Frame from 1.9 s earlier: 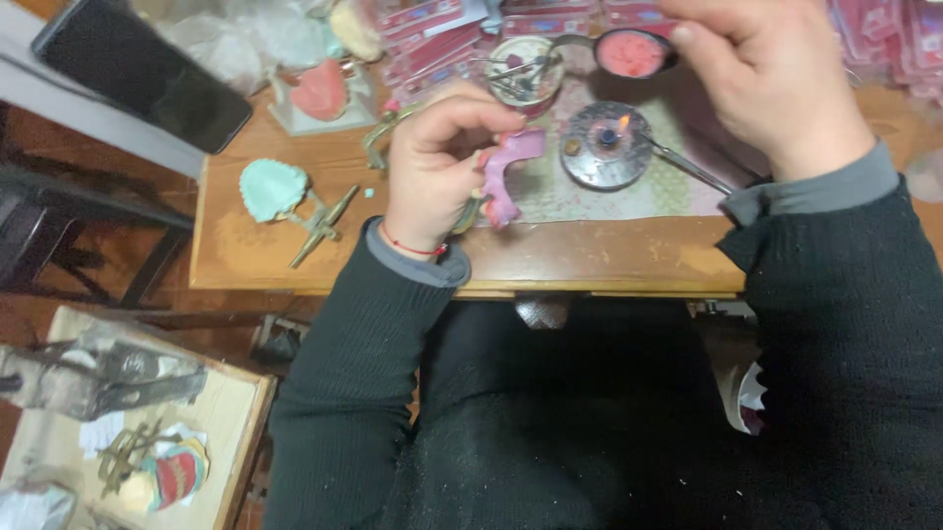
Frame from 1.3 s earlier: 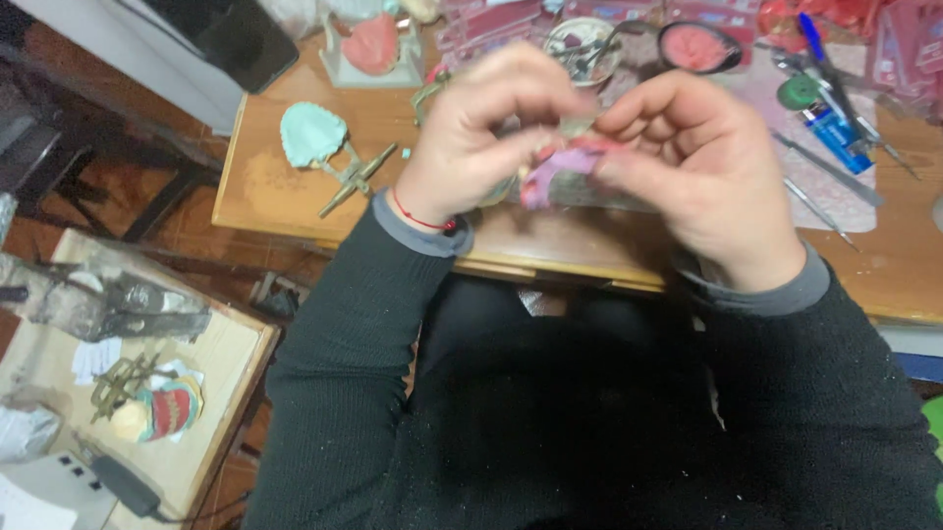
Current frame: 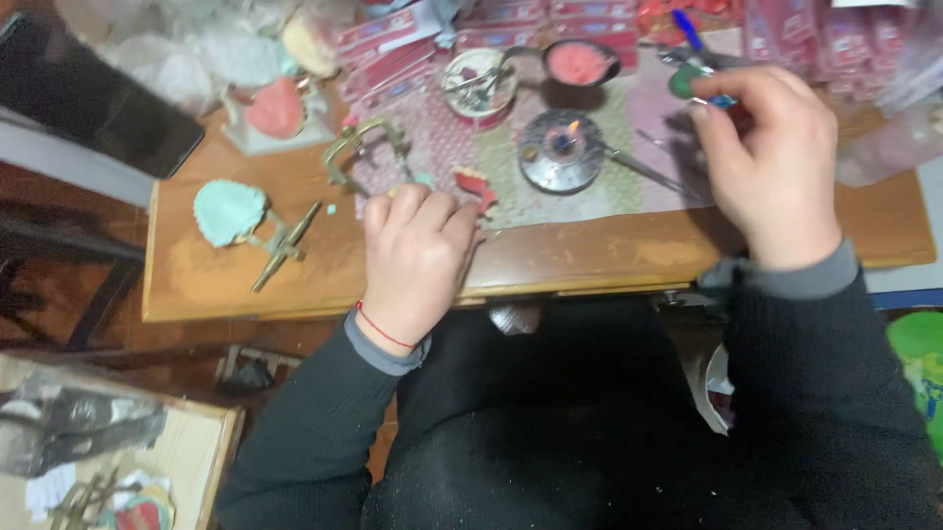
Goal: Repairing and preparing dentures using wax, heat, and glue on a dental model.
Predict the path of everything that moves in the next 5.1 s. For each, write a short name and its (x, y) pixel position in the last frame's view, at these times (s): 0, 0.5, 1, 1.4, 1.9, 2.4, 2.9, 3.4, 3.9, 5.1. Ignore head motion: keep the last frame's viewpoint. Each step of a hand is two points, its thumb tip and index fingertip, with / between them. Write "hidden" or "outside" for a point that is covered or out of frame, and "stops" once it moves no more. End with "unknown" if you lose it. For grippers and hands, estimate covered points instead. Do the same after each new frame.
red glue box: hidden hidden hidden (562, 314) (459, 402) (375, 389) (123, 245) (142, 239) stops
yellow and black glue tube: hidden hidden hidden hidden hidden (450, 386) (427, 326) (391, 373) (417, 387) (420, 329)
left hand: (479, 233)/(474, 215) (478, 270)/(473, 231) (483, 297)/(472, 273) (545, 353)/(542, 301) (460, 442)/(446, 421) (370, 432)/(331, 400) (127, 278)/(84, 273) (347, 392)/(356, 359) (378, 399)/(365, 388) (402, 350)/(367, 340)

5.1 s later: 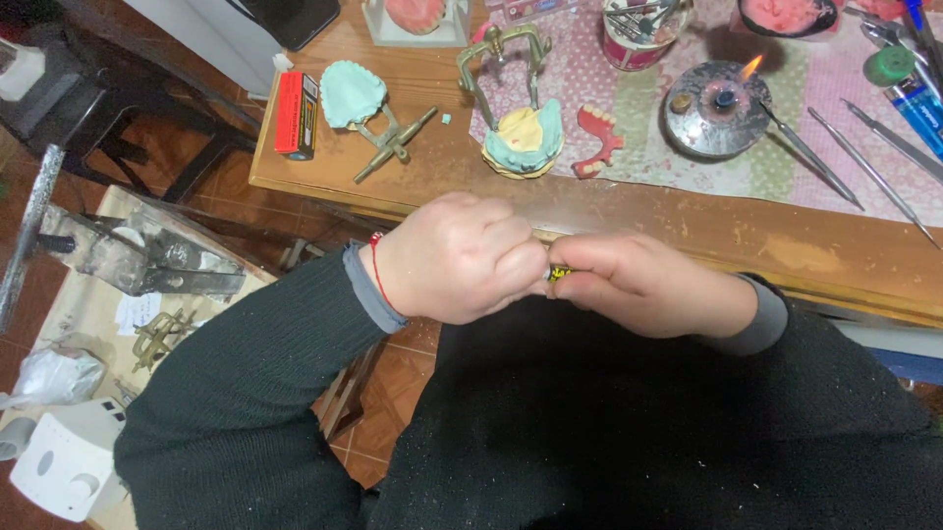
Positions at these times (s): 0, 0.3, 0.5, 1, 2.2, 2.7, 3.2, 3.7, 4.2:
yellow and black glue tube: (560, 272) (569, 266) (574, 253) (552, 218) (567, 328) (620, 262) (588, 256) (564, 236) (571, 247)
white pointed glue nozzle: hidden (555, 263) (556, 249) (527, 202) hidden (595, 257) (566, 224) (572, 222) (579, 235)
metal cutting pliers: outside outside outside outside outside outside (938, 58) (924, 45) (910, 37)
blue-capped ballpoint pen: (925, 37) (925, 37) (925, 37) (925, 37) (925, 37) (925, 37) (925, 37) (873, 91) (851, 117)
left hand: (542, 287)/(513, 266) (549, 280)/(521, 256) (542, 260)/(532, 230) (446, 177)/(413, 182) (567, 328)/(541, 311) (604, 269)/(616, 233) (568, 231)/(583, 225) (571, 238)/(582, 222) (579, 250)/(589, 233)
right hand: (564, 291)/(551, 288) (561, 289)/(556, 263) (569, 275)/(559, 266) (542, 230)/(538, 217) (562, 349)/(563, 323) (626, 278)/(621, 236) outside outside (927, 76)/outside

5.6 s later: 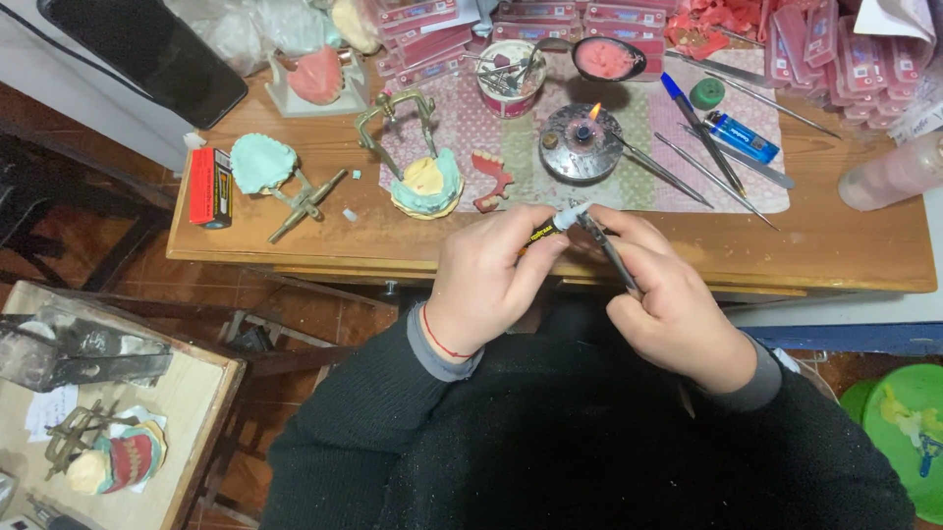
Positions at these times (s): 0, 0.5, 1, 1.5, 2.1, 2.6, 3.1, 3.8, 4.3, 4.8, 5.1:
yellow and black glue tube: (542, 231) (545, 221) (547, 222) (553, 225) (544, 227) (544, 313) (491, 302) (494, 365) (423, 359) (405, 321) (405, 314)
white pointed glue nozzle: (569, 216) (559, 212) (562, 215) (568, 219) (558, 220) (556, 310) (501, 304) (497, 357) (426, 349) (403, 308) (405, 299)
metal cutting pliers: (609, 250) (596, 242) (603, 240) (614, 248) (600, 244) (621, 297) (761, 107) hidden hidden hidden hidden
left hand: (558, 238)/(550, 215) (550, 231)/(539, 214) (563, 232)/(533, 231) (563, 236)/(550, 219) (559, 241)/(529, 238) (548, 297)/(549, 319) (496, 309)/(515, 304) (470, 368)/(483, 346) (413, 374)/(416, 353) (371, 328)/(403, 299) (381, 326)/(404, 308)
right hand: (629, 295)/(576, 237) (623, 289)/(584, 263) (624, 276)/(606, 263) (629, 294)/(595, 260) (627, 279)/(610, 269) (644, 284)/(641, 271) (757, 134)/(792, 142) (501, 359)/(473, 350) (431, 353)/(437, 368) (422, 315)/(411, 344) (415, 319)/(405, 328)

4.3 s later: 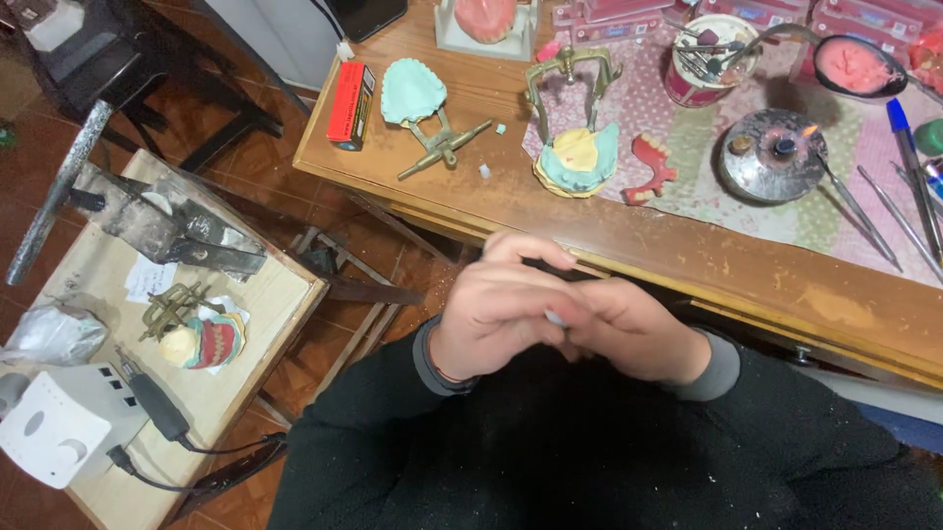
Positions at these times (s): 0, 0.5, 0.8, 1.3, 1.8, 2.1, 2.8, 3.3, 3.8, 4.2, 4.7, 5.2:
yellow and black glue tube: (566, 330) (568, 286) (570, 278) (576, 286) (581, 253) (576, 275) (577, 236) (556, 241) (664, 218) (678, 221) (669, 216) (651, 194)
white pointed glue nozzle: (554, 318) (552, 271) (558, 262) (562, 272) (557, 240) (559, 260) (555, 216) (537, 197) (519, 179) (505, 165) stops
small teal plaster tooth fragment: (500, 128) (500, 128) (500, 128) (500, 128) (500, 128) (500, 128) (500, 128) (500, 128) (500, 128) (515, 132) (538, 139) (595, 217)
left hand: (569, 342)/(577, 323) (550, 284)/(583, 263) (567, 285)/(584, 273) (555, 280)/(589, 248) (573, 275)/(581, 256) (557, 269)/(573, 235) (570, 225)/(558, 195) (557, 216)/(527, 227) (510, 182)/(498, 164) (500, 111)/(490, 102) (542, 137)/(537, 124) (605, 221)/(608, 195)
right hand: (567, 326)/(559, 340) (581, 284)/(549, 310) (569, 287)/(546, 291) (586, 288)/(572, 315) (559, 281)/(551, 259) (576, 283)/(564, 298) (566, 248)/(566, 246) (545, 258)/(554, 240) (635, 215)/(638, 208) (653, 215)/(654, 207) (640, 215)/(636, 212) (628, 210)/(609, 213)

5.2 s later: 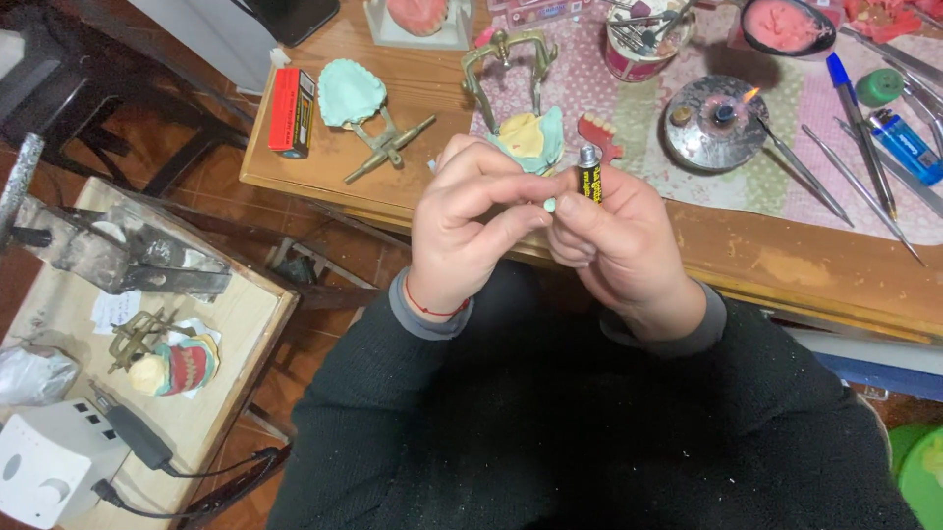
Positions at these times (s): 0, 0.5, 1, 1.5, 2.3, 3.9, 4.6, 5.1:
yellow and black glue tube: (591, 180) (606, 187) (622, 195) (623, 212) (616, 228) hidden hidden hidden
small teal plaster tooth fragment: (550, 205) (555, 204) (532, 203) (545, 206) (547, 211) (491, 166) hidden hidden
teal and yellow dental model on brass articulator: (523, 132) (523, 132) (523, 132) (523, 132) (523, 132) (523, 132) (542, 143) (546, 141)
left hand: (547, 213)/(544, 186) (556, 216)/(554, 183) (537, 215)/(534, 190) (548, 223)/(542, 194) (550, 226)/(543, 201) (490, 170)/(482, 158) (524, 157)/(522, 159) (524, 157)/(518, 164)
right hand: (570, 198)/(553, 203) (574, 203)/(565, 198) (614, 216)/(632, 181) (617, 225)/(632, 202) (612, 239)/(637, 207) (833, 303)/(853, 294) (543, 191)/(564, 137) (543, 190)/(564, 140)

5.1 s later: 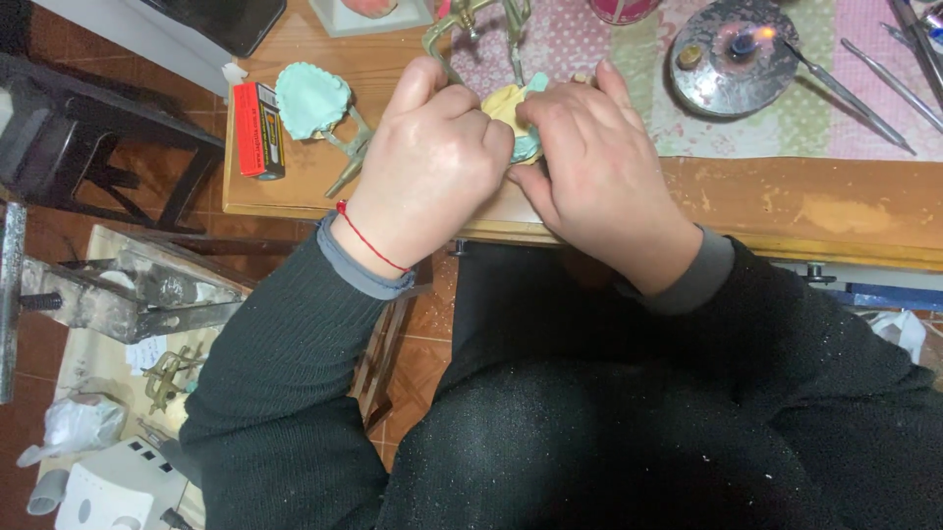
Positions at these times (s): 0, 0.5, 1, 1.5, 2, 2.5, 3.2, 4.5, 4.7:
teal and yellow dental model on brass articulator: (511, 112) (516, 111) (491, 128) (434, 154) (402, 164) (402, 159) (397, 157) (386, 157) (379, 159)
left hand: (482, 142)/(476, 152) (485, 142)/(481, 147) (472, 170)/(475, 112) (483, 178)/(457, 133) (473, 177)/(447, 132) (481, 181)/(444, 133) (475, 178)/(463, 132) (462, 169)/(455, 128) (458, 170)/(455, 126)
right hand: (515, 172)/(525, 112) (519, 173)/(527, 115) (517, 169)/(526, 122) (524, 161)/(519, 134) (522, 161)/(517, 151) (537, 159)/(520, 152) (520, 161)/(518, 143) (523, 160)/(523, 144) (516, 160)/(515, 144)

